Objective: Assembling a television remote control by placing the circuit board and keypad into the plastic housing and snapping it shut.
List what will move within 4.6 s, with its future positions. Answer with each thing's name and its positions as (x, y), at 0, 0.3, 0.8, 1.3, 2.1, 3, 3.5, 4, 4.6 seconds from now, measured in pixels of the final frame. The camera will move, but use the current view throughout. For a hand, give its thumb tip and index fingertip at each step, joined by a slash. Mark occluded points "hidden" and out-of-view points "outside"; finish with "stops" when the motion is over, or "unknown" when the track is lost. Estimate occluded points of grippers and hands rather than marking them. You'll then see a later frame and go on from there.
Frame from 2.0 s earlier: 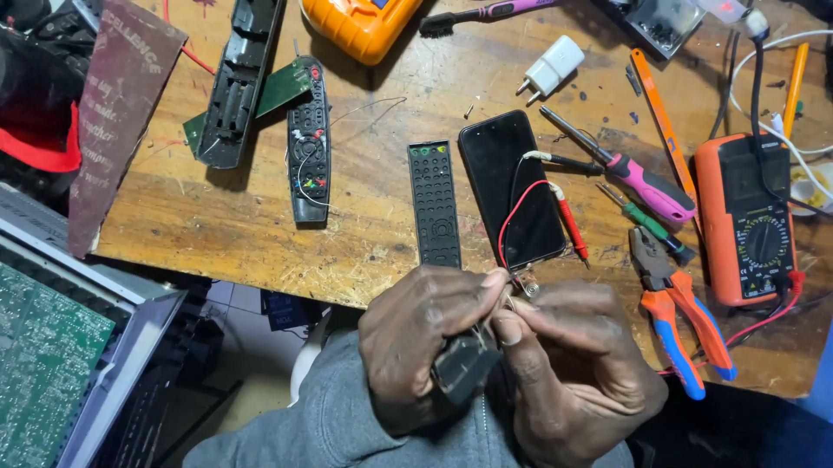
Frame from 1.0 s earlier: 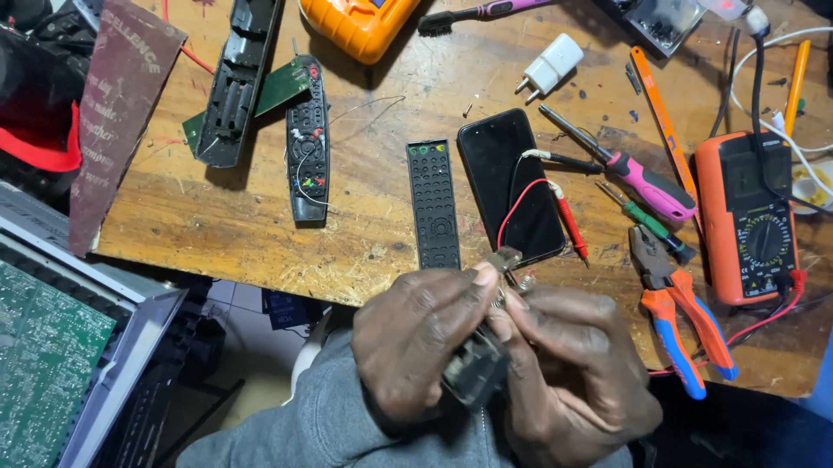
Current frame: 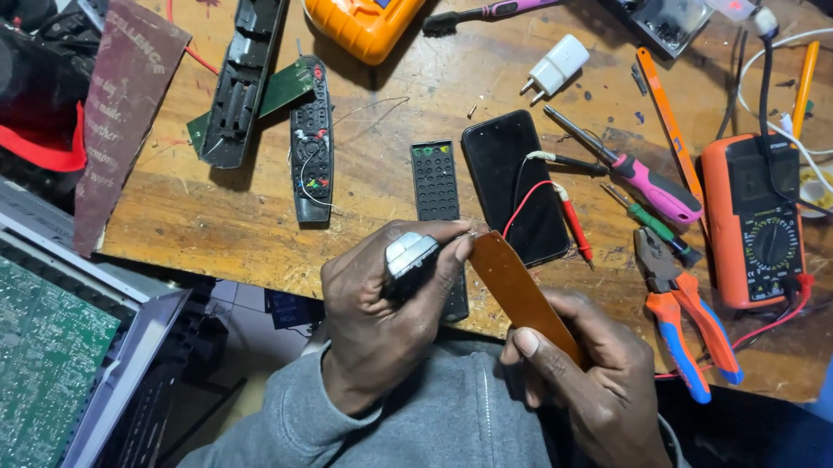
black curved remote housing: (411, 264) (416, 292) (423, 297) (422, 299) (425, 299) (422, 302) (421, 302) (416, 289) (413, 292)
green and brown remote circuit board: (523, 296) (532, 266) (462, 256) (445, 260) (450, 262) (450, 261) (452, 267) (452, 278) (441, 298)
left hand: (464, 243)/(464, 229) (398, 200)/(457, 196) (348, 199)/(434, 202) (357, 201)/(439, 195) (357, 204)/(446, 196) (354, 209)/(451, 204) (358, 208)/(446, 204) (364, 229)/(447, 185) (396, 270)/(407, 191)
right hand: (522, 336)/(516, 297) (567, 312)/(538, 256) (483, 321)/(488, 260) (474, 321)/(470, 265) (471, 324)/(477, 269) (480, 328)/(473, 271) (474, 321)/(468, 272) (455, 333)/(464, 289) (441, 349)/(467, 301)

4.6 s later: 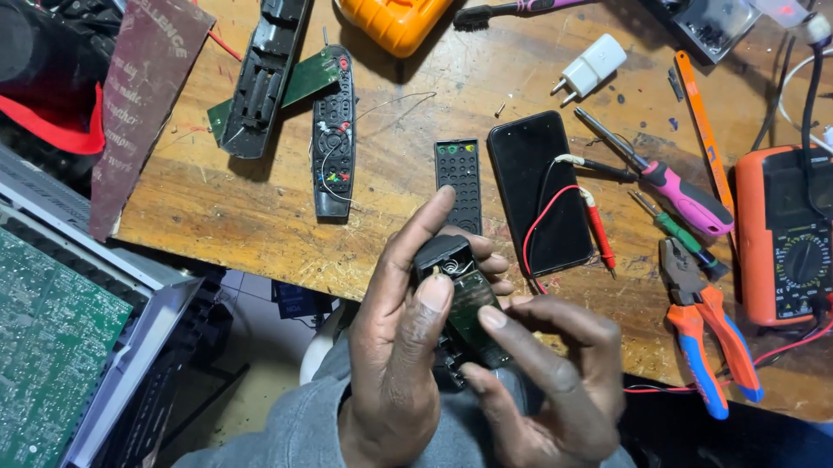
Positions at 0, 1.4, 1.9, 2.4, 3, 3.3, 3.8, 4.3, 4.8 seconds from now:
black curved remote housing: (449, 306) (491, 298) (489, 287) (469, 299) (471, 310) (454, 305) (436, 277) stops
green and brown remote circuit board: (475, 312) (504, 329) (501, 320) (479, 302) (477, 312) (463, 303) (447, 276) (436, 275) (442, 286)
left hand: (437, 285)/(443, 199) (477, 292)/(488, 205) (469, 279)/(480, 194) (425, 247)/(469, 188) (437, 248)/(482, 199) (414, 229)/(453, 184) (374, 199)/(423, 148) (376, 208)/(424, 161) (440, 224)/(416, 191)
right hand: (469, 362)/(498, 314) (517, 283)/(525, 284) (517, 278)/(523, 266) (458, 317)/(506, 255) (458, 332)/(482, 254) (446, 328)/(504, 255) (465, 340)/(493, 281) (448, 357)/(459, 304) (449, 350)/(458, 298)

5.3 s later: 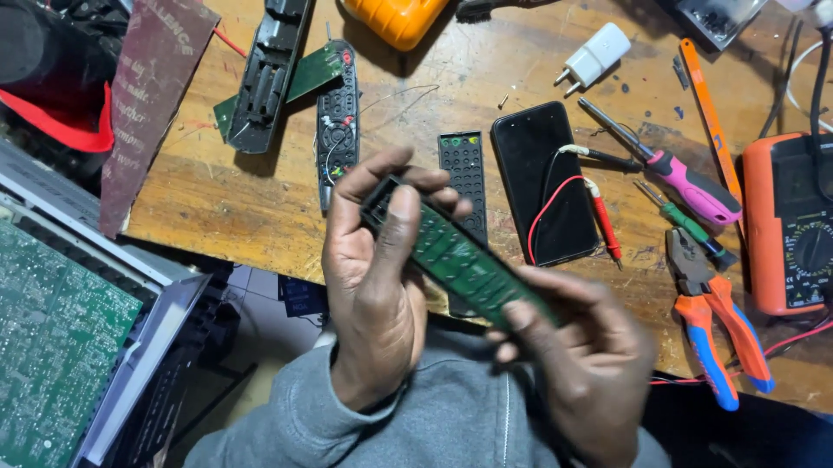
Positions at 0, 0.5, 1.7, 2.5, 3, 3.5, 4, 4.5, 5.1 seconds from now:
black curved remote housing: (458, 257) (591, 293) (626, 326) (496, 206) (472, 207) (472, 223) (476, 229) (478, 231) (342, 198)
green and brown remote circuit board: (458, 260) (591, 293) (631, 325) (495, 203) (472, 207) (472, 220) (477, 227) (476, 228) (340, 195)
left hand: (403, 199)/(401, 156) (533, 311)/(516, 291) (590, 348)/(595, 319) (510, 209)/(514, 198) (502, 226)/(496, 196) (505, 240)/(485, 218) (513, 262)/(484, 236) (521, 266)/(486, 247) (374, 224)/(355, 190)
right hand: (510, 310)/(523, 271) (636, 263)/(684, 225) (629, 349)/(663, 285) (589, 250)/(572, 232) (527, 304)/(532, 278) (544, 303)/(542, 284) (576, 290)/(550, 270) (535, 290)/(541, 273) (510, 263)/(518, 247)

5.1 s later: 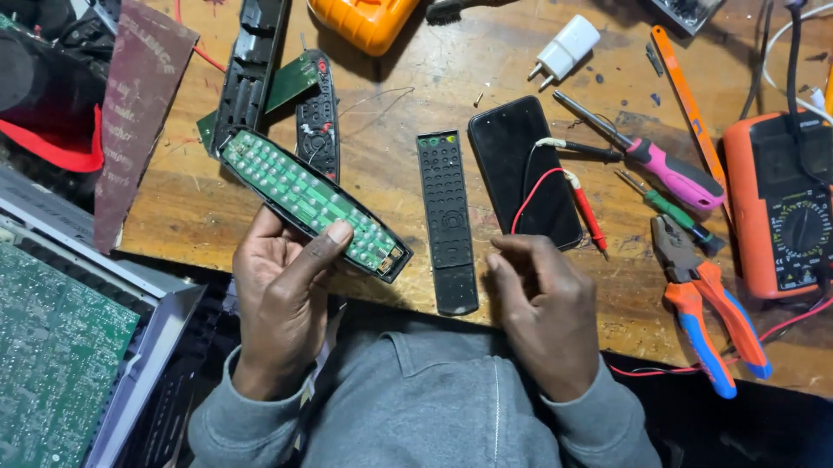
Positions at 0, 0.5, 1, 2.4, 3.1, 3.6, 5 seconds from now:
black curved remote housing: (315, 204) (187, 211) (216, 214) (461, 250) (531, 246) (475, 233) (472, 239)
green and brown remote circuit board: (312, 202) (184, 208) (212, 211) (460, 246) (544, 236) (475, 229) (472, 237)
curved black rubber keypad: (318, 120) (318, 120) (338, 139) (594, 213) (538, 266) (520, 277) (562, 279)
left hand: (347, 227)/(329, 195) (208, 229)/(195, 206) (229, 229)/(222, 206) (470, 270)/(489, 246) (521, 301)/(517, 273) (485, 263)/(479, 255) (477, 266)/(487, 255)
right hand: (490, 260)/(498, 244) (342, 222)/(346, 204) (366, 210)/(366, 212) (573, 287)/(557, 241) (546, 275)/(496, 236) (536, 286)/(512, 278) (562, 234)/(534, 224)

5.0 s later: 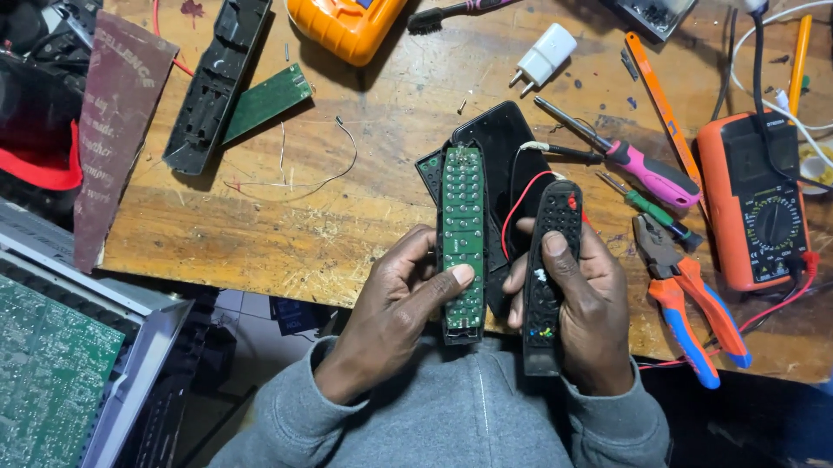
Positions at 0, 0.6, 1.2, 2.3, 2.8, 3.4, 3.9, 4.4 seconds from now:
black curved remote housing: (462, 243) (453, 238) (452, 239) (449, 204) (434, 203) (453, 207) (464, 204) (453, 220)
green and brown remote circuit board: (462, 241) (451, 235) (451, 237) (449, 204) (434, 203) (453, 207) hidden hidden
curved black rubber keypad: (551, 278) (565, 276) (634, 207) (624, 225) stops
left hand: (468, 269)/(477, 258) (460, 266)/(468, 248) (462, 260)/(466, 244) (485, 247)/(479, 242) (471, 244)/(455, 249) (479, 253)/(472, 227) (466, 229)/(449, 201) (459, 201)/(448, 187)
right hand: (549, 235)/(521, 226) (570, 227)/(545, 227) (604, 222)/(650, 180) (506, 297)/(513, 289) (494, 302)/(503, 279) (486, 285)/(505, 247) (483, 273)/(477, 261) (521, 304)/(514, 249)

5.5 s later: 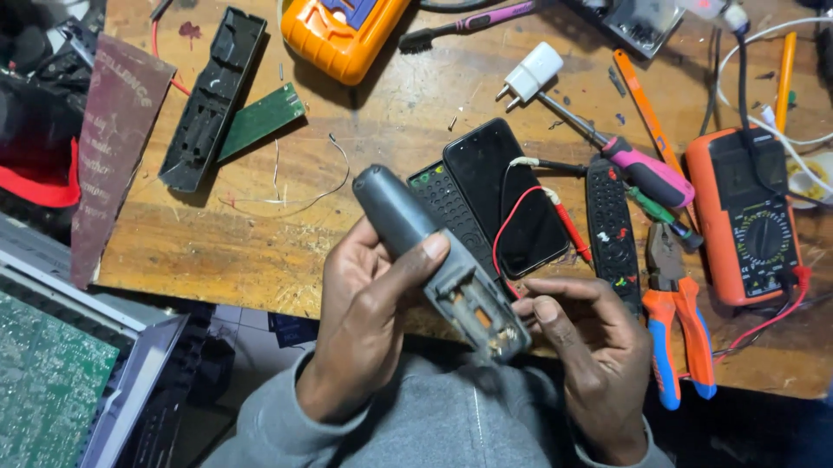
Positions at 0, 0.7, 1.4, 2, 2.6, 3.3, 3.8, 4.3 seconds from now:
black curved remote housing: (440, 263) (405, 240) (302, 180) (281, 172) (294, 188) (267, 176) (326, 191) (339, 193)
pink and black toothbrush: (469, 25) (469, 25) outside (378, 229) (410, 231) (390, 262) (400, 228) (413, 221)
left hand: (441, 245)/(432, 230) (415, 236)/(404, 193) (285, 171)/(289, 172) (287, 167)/(243, 159) (296, 178)/(261, 176) (275, 166)/(213, 159) (341, 184)/(313, 183) (322, 193)/(334, 182)
right hand: (544, 303)/(534, 288) (548, 158)/(551, 154) (515, 23)/(526, 10) (393, 278)/(395, 249) (411, 273)/(415, 254) (400, 308)/(408, 295) (397, 277)/(405, 251) (415, 273)/(421, 247)

